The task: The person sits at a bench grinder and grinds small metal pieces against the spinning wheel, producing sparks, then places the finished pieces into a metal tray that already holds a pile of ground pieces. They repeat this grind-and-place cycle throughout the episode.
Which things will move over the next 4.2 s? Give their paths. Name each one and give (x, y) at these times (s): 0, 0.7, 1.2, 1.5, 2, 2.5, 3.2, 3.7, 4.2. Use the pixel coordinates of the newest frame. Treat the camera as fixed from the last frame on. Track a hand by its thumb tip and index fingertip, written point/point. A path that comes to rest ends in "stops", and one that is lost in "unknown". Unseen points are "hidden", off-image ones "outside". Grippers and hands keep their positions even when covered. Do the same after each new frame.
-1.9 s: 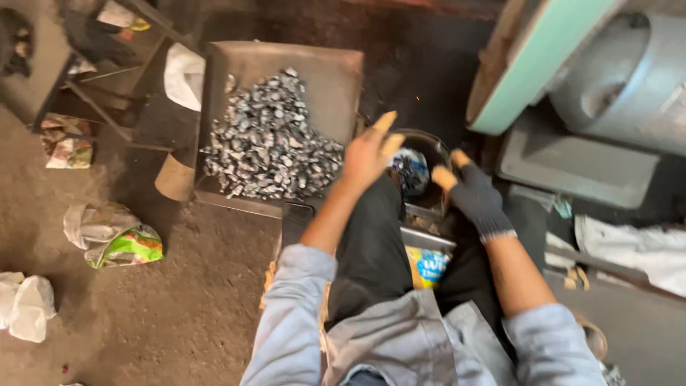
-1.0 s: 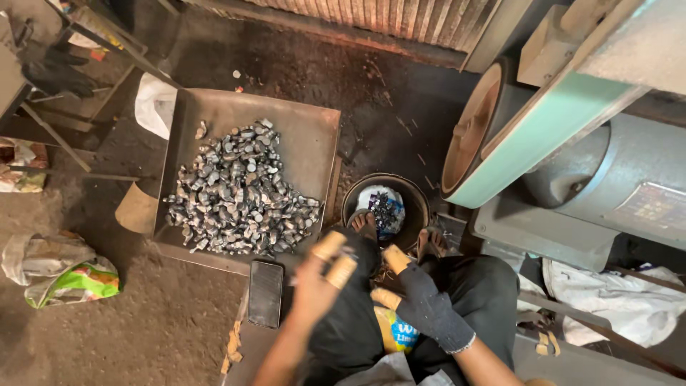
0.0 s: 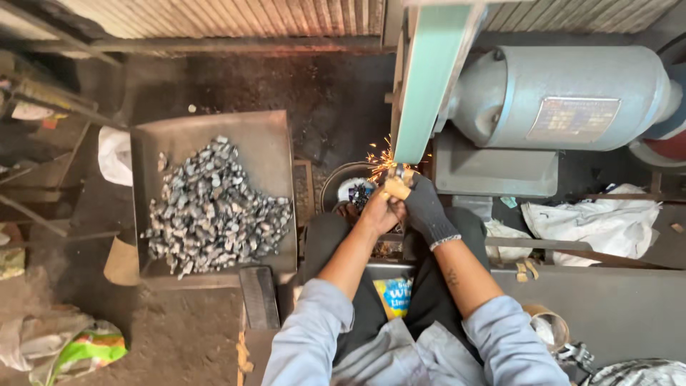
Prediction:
small shiny metal piece: (400, 172) (407, 198) (377, 167) (406, 194) (396, 167) (390, 185) hidden hidden hidden
small shiny metal piece: hidden hidden hidden hidden hidden hidden hidden (301, 177) (404, 185)
left hand: (396, 173)/(402, 174) (407, 220)/(398, 197) (368, 168)/(373, 161) (403, 210)/(399, 202) (407, 182)/(409, 180) (393, 195)/(398, 185) (326, 185)/(315, 166) (301, 182)/(299, 170) (398, 196)/(406, 198)
right hand: (389, 179)/(390, 180) (403, 203)/(400, 197) (375, 197)/(371, 174) (401, 206)/(404, 196) (395, 172)/(397, 173) (400, 183)/(390, 178) (374, 206)/(387, 187) (352, 231)/(354, 210) (399, 203)/(395, 193)

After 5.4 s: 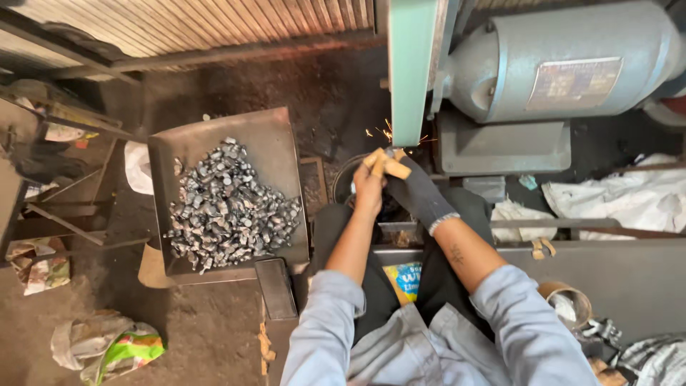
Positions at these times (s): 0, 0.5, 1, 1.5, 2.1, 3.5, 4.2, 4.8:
small shiny metal piece: (387, 153) (398, 169) (374, 151) (403, 153) (409, 162) hidden hidden hidden
small shiny metal piece: hidden hidden hidden hidden hidden (370, 193) (403, 154) (400, 195)
left hand: (385, 156)/(384, 145) (401, 191)/(390, 173) (374, 157)/(377, 149) (412, 169)/(414, 162) (403, 176)/(403, 165) (372, 212)/(350, 175) (400, 159)/(405, 162) (404, 204)/(403, 197)
right hand: (391, 166)/(384, 162) (405, 178)/(393, 168) (377, 181)/(376, 158) (403, 161)/(404, 159) (402, 164)/(404, 157) (377, 224)/(376, 191) (396, 167)/(395, 161) (403, 198)/(409, 177)

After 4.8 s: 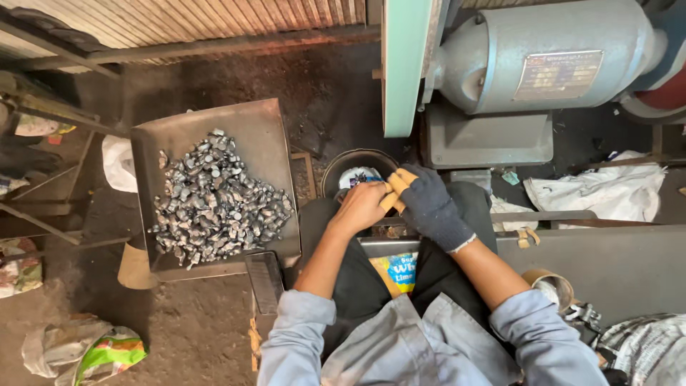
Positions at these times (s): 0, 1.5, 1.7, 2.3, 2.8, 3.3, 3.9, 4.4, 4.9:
small shiny metal piece: (390, 187) (394, 150) (400, 153) (377, 146) hidden hidden hidden hidden hidden
small shiny metal piece: hidden hidden hidden hidden hidden (358, 182) (395, 148) (385, 189) (378, 145)
left hand: (394, 196)/(393, 190) (398, 170)/(395, 163) (399, 169)/(393, 156) (370, 134)/(371, 128) (272, 184)/(264, 176) (345, 185)/(341, 171) (395, 149)/(402, 146) (388, 196)/(384, 196) (378, 149)/(376, 138)
right hand: (394, 189)/(399, 169) (388, 155)/(395, 150) (390, 157)/(395, 154) (376, 159)/(368, 147) (358, 222)/(360, 198) (365, 202)/(359, 189) (386, 157)/(384, 150) (392, 189)/(397, 166) (383, 161)/(374, 151)

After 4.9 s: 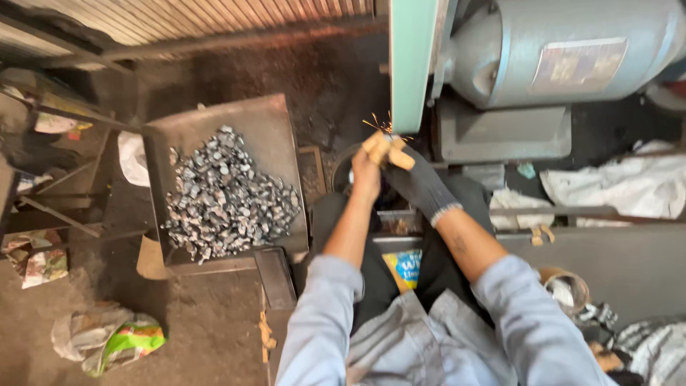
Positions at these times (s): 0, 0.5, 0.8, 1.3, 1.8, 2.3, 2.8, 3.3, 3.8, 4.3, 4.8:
small shiny metal piece: (387, 139) (404, 168) (400, 141) (407, 147) (388, 138) hidden hidden hidden hidden hidden hidden
small shiny metal piece: hidden hidden hidden hidden hidden hidden hidden (344, 187) (405, 191) (406, 142) (406, 172)
left hand: (387, 143)/(385, 131) (412, 183)/(406, 177) (410, 156)/(409, 154) (404, 165)/(402, 155) (383, 129)/(382, 119) (279, 180)/(275, 169) (281, 178)/(281, 173) (326, 186)/(314, 164) (400, 206)/(404, 201) (398, 153)/(410, 151) (406, 187)/(406, 187)
right hand: (392, 156)/(383, 146) (402, 176)/(403, 170) (396, 144)/(394, 152) (401, 148)/(403, 146) (383, 153)/(376, 136) (371, 202)/(375, 176) (371, 223)/(374, 198) (360, 201)/(362, 189) (412, 207)/(404, 201) (399, 163)/(394, 156) (406, 196)/(405, 167)

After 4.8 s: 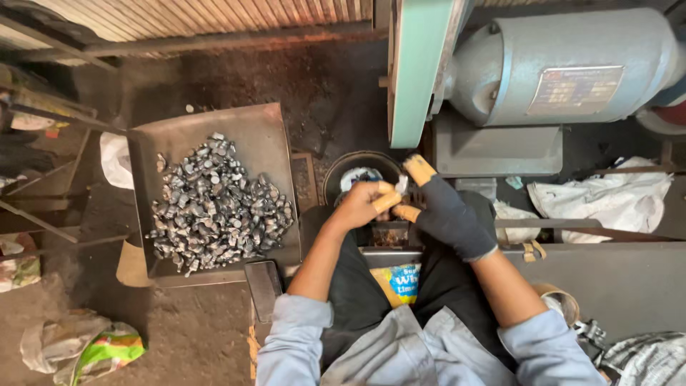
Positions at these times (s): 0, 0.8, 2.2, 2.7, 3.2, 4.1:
small shiny metal piece: (401, 184) (367, 150) (389, 152) hidden hidden hidden
small shiny metal piece: hidden hidden hidden hidden (365, 185) (400, 159)
left hand: (401, 200)/(401, 199) (367, 155)/(371, 148) (382, 151)/(380, 142) (309, 160)/(293, 150) (365, 186)/(352, 167) (398, 169)/(407, 168)
right hand: (402, 211)/(401, 181) (374, 172)/(367, 157) (379, 171)/(378, 162) (372, 201)/(382, 174) (370, 201)/(377, 175) (391, 172)/(390, 161)

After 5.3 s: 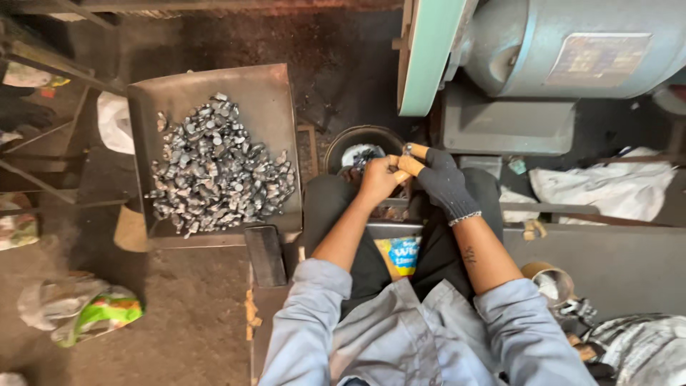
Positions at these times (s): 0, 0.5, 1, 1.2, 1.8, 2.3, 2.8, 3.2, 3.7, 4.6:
small shiny metal piece: (405, 151) (405, 130) (402, 133) (392, 117) hidden hidden hidden hidden hidden hidden
small shiny metal piece: hidden hidden hidden hidden hidden (293, 145) (410, 146) (407, 128) (421, 147) (410, 131)
left hand: (411, 167)/(408, 161) (412, 145)/(414, 141) (395, 141)/(394, 131) (389, 109)/(387, 98) (280, 152)/(273, 141) (305, 142)/(290, 127) (406, 163)/(410, 165) (397, 130)/(402, 135) (406, 172)/(396, 145) (416, 153)/(419, 145)
right hand: (404, 157)/(405, 150) (404, 128)/(406, 126) (407, 137)/(399, 132) (389, 134)/(382, 116) (362, 199)/(365, 174) (367, 198)/(367, 181) (415, 162)/(399, 153) (395, 133)/(394, 135) (406, 157)/(404, 153) (408, 141)/(404, 141)

